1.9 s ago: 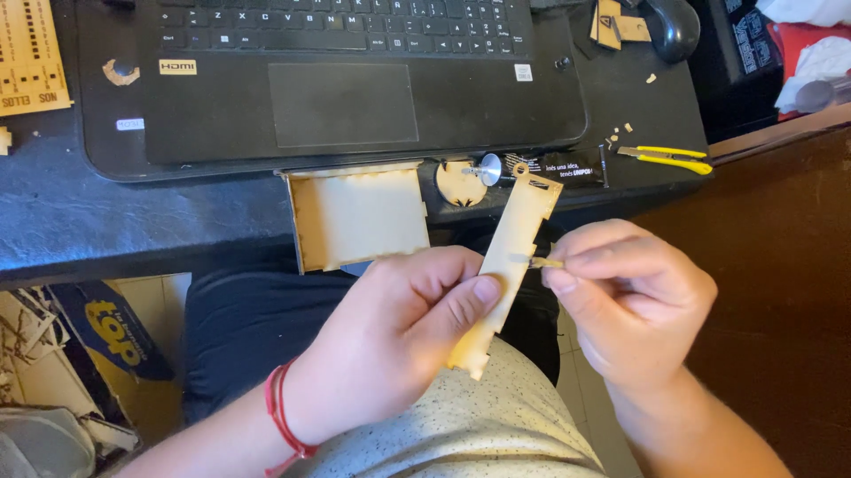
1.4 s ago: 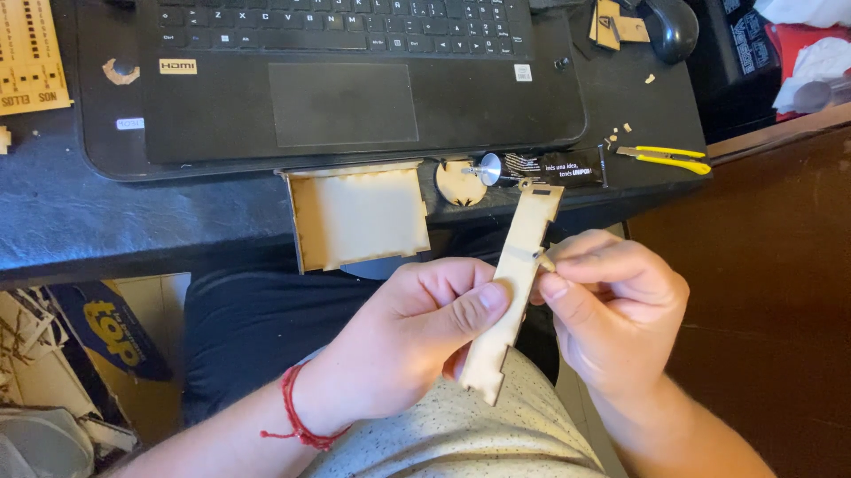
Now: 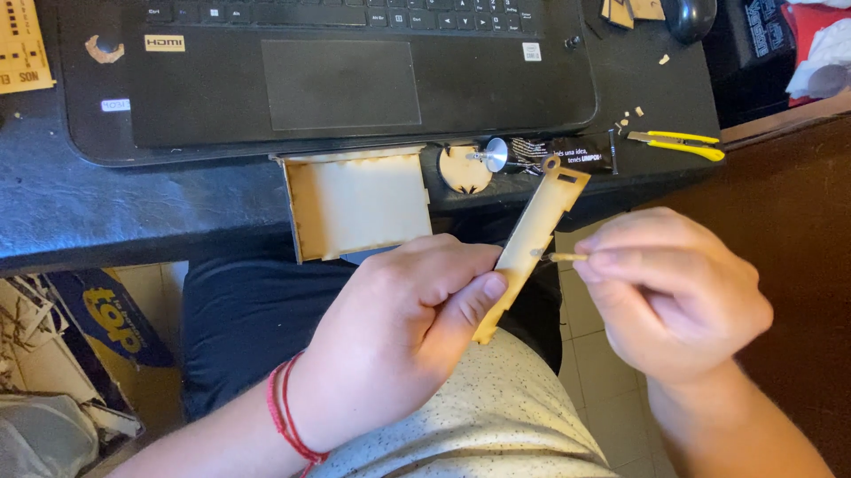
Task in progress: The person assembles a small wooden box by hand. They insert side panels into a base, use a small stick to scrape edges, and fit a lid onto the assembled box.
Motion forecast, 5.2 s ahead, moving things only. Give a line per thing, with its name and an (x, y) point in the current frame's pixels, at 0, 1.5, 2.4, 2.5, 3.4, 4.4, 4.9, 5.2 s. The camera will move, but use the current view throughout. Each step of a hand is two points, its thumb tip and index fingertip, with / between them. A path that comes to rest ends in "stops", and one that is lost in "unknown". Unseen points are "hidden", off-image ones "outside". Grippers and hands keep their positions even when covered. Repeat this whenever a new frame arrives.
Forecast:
long notched wooden side panel: (527, 250) (532, 231) (518, 226) (524, 226) (514, 205) (515, 205) (515, 210) (521, 221)
small wooden stick: (572, 258) (534, 272) (550, 280) (556, 254) (529, 305) (538, 318) (534, 324) (544, 305)
left hand: (502, 278)/(466, 318) (504, 266)/(504, 277) (500, 247)/(464, 289) (503, 248)/(462, 296) (501, 226)/(469, 278) (503, 223)/(462, 272) (502, 224)/(468, 280) (508, 236)/(503, 285)
right hand: (577, 255)/(595, 259) (555, 264)/(549, 268) (568, 273)/(564, 275) (580, 246)/(576, 249) (550, 299)/(548, 304) (561, 310)/(558, 313) (552, 311)/(552, 320) (572, 304)/(563, 296)

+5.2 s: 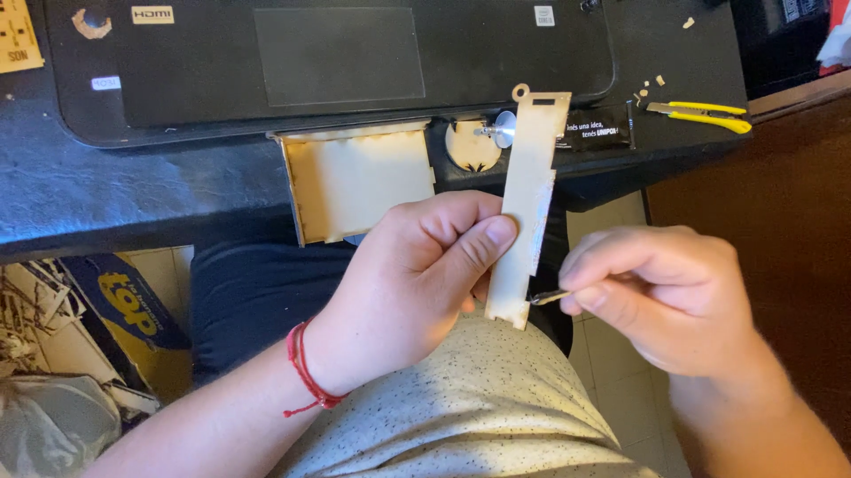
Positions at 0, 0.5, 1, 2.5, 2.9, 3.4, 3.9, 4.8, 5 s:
long notched wooden side panel: (527, 207) (554, 224) (557, 231) stops
small wooden stick: (552, 296) (557, 291) (558, 315) (570, 335) (571, 312) (593, 337) (553, 318) (567, 300) (557, 333)
left hand: (512, 224)/(507, 276) (535, 236)/(548, 279) (537, 242)/(531, 296) (536, 248)/(523, 304) (533, 249)/(514, 306) (529, 243)/(528, 292) (530, 245)/(560, 272) (529, 254)/(487, 314) (530, 254)/(493, 316)
right hand: (581, 295)/(572, 286) (579, 290)/(569, 275) (580, 310)/(571, 303) (582, 331)/(598, 325) (583, 312)/(595, 322) (607, 344)/(620, 332) (568, 326)/(584, 313) (588, 299)/(602, 299) (576, 336)/(585, 331)

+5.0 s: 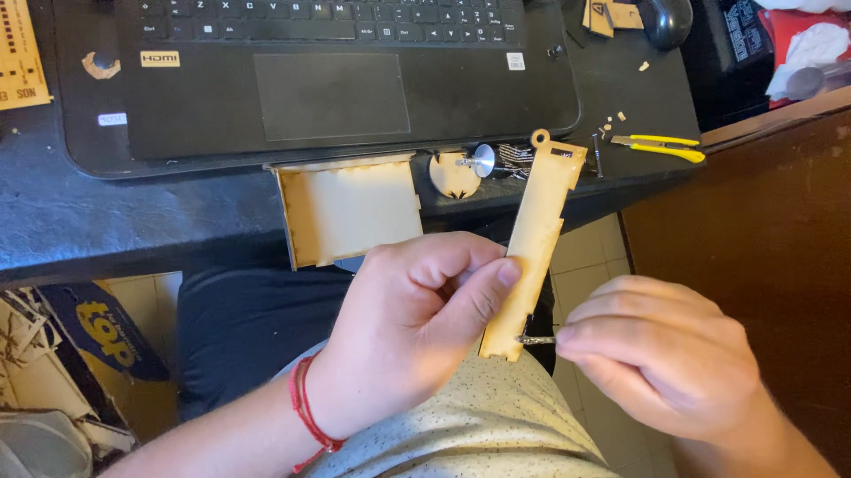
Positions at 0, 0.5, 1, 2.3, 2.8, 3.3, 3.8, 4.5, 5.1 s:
long notched wooden side panel: (532, 248) (552, 281) (559, 303) (575, 329) (568, 328) (572, 319) (561, 313) (524, 341) (150, 283)
small wooden stick: (541, 340) (580, 286) (599, 286) (624, 294) (631, 277) (625, 294) (647, 303) (627, 255) (573, 165)
left hand: (514, 266)/(483, 323) (532, 298)/(494, 342) (535, 312)/(520, 348) (557, 328)/(549, 367) (551, 328)/(538, 371) (555, 327)/(519, 367) (537, 327)/(507, 356) (510, 346)/(451, 378) (141, 321)/(156, 297)
right hand: (559, 342)/(566, 337) (599, 290)/(609, 284) (632, 290)/(599, 277) (636, 300)/(666, 292) (630, 273)/(659, 287) (626, 314)/(640, 320) (658, 310)/(674, 315) (653, 247)/(661, 259) (594, 177)/(584, 163)

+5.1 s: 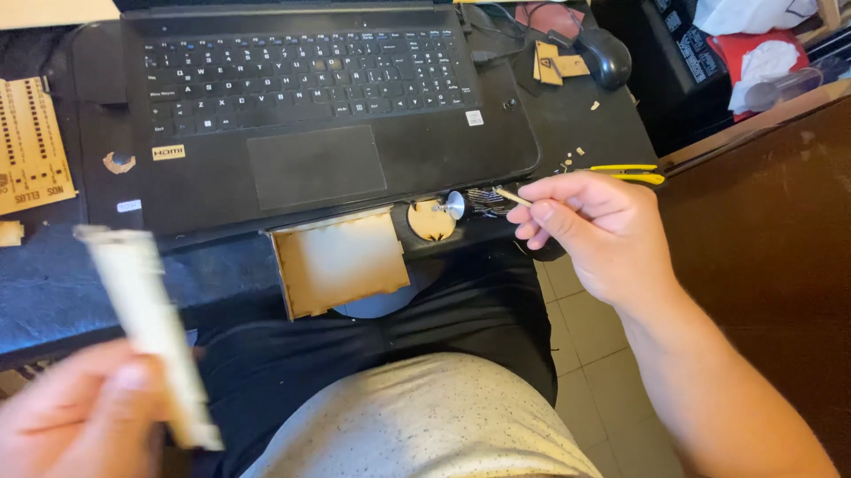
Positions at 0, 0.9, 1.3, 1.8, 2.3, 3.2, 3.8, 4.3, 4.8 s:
long notched wooden side panel: (156, 339) (282, 367) (335, 343) (372, 316) (381, 304) stops
small wooden stick: (516, 198) (455, 213) (462, 211) stops
left hand: (147, 373)/(161, 351) (283, 381)/(278, 381) (336, 354)/(345, 346) (377, 330)/(382, 321) (369, 324)/(377, 322) (364, 319)/(377, 311) (365, 322)/(380, 319) (367, 318)/(379, 309) (368, 312)/(381, 310)
right hand: (534, 206)/(525, 195) (479, 212)/(464, 217) (481, 290)/(479, 325) (414, 312)/(416, 329) (420, 302)/(417, 314) (421, 300)/(418, 315) (426, 297)/(422, 313) (429, 295)/(426, 313) (428, 288)/(422, 303)

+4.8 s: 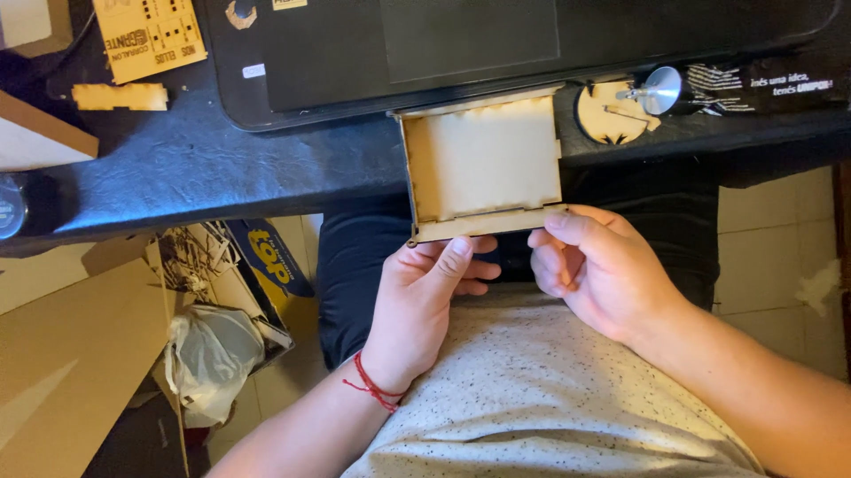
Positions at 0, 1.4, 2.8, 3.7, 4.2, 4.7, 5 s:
long notched wooden side panel: (488, 224) (489, 223) (497, 215) (489, 220) (493, 223) (463, 212) (455, 185)
partly assembled wooden box: (480, 157) (480, 157) (494, 158) (483, 163) (466, 161) (457, 183) (453, 181)
left hand: (467, 238)/(484, 236) (461, 233)/(463, 230) (432, 231)/(431, 178) (445, 234)/(413, 180) (460, 227)/(474, 204) (434, 263)/(424, 181) (435, 239)/(425, 158)
right hand: (547, 217)/(535, 235) (554, 212)/(545, 218) (568, 202)/(552, 212) (564, 196)/(541, 205) (572, 181)/(514, 204) (530, 263)/(538, 150) (524, 211)/(534, 135)

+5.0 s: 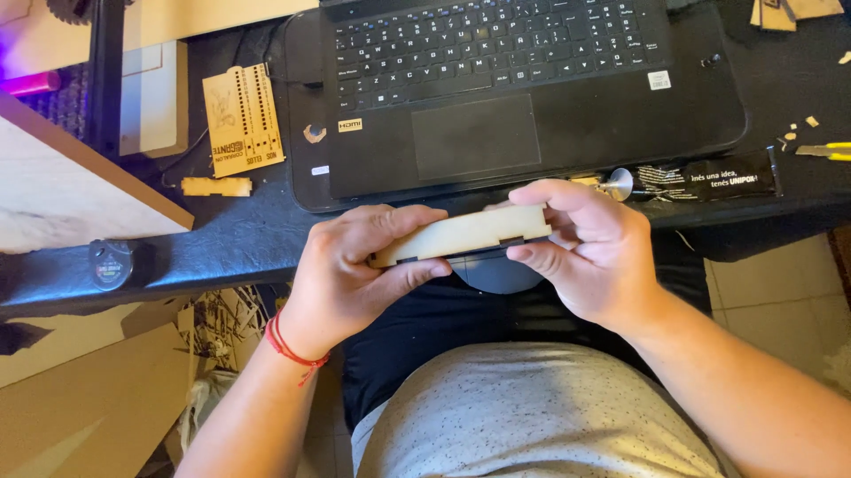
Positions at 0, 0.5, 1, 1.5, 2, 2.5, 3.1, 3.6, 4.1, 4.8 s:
long notched wooden side panel: (461, 235) (453, 232) (456, 221) (454, 224) (458, 230) (451, 227) (446, 224) (462, 211) (464, 217) (493, 308)
partly assembled wooden box: (461, 238) (455, 242) (461, 234) (459, 236) (461, 239) (455, 238) (451, 237) (467, 230) (465, 233) (489, 265)
left hand: (447, 274)/(440, 216) (442, 266)/(439, 218) (438, 267)/(435, 208) (432, 259)/(439, 224) (433, 264)/(440, 231) (428, 262)/(434, 229) (436, 248)/(443, 225) (461, 220)/(481, 210) (461, 227)/(482, 214) (482, 334)/(504, 332)
right hand: (513, 254)/(517, 201) (502, 250)/(506, 203) (506, 229)/(506, 190) (498, 237)/(499, 194) (495, 246)/(494, 203) (491, 238)/(499, 211) (494, 219)/(498, 215) (494, 217)/(497, 218) (494, 219)/(503, 223) (506, 310)/(511, 209)

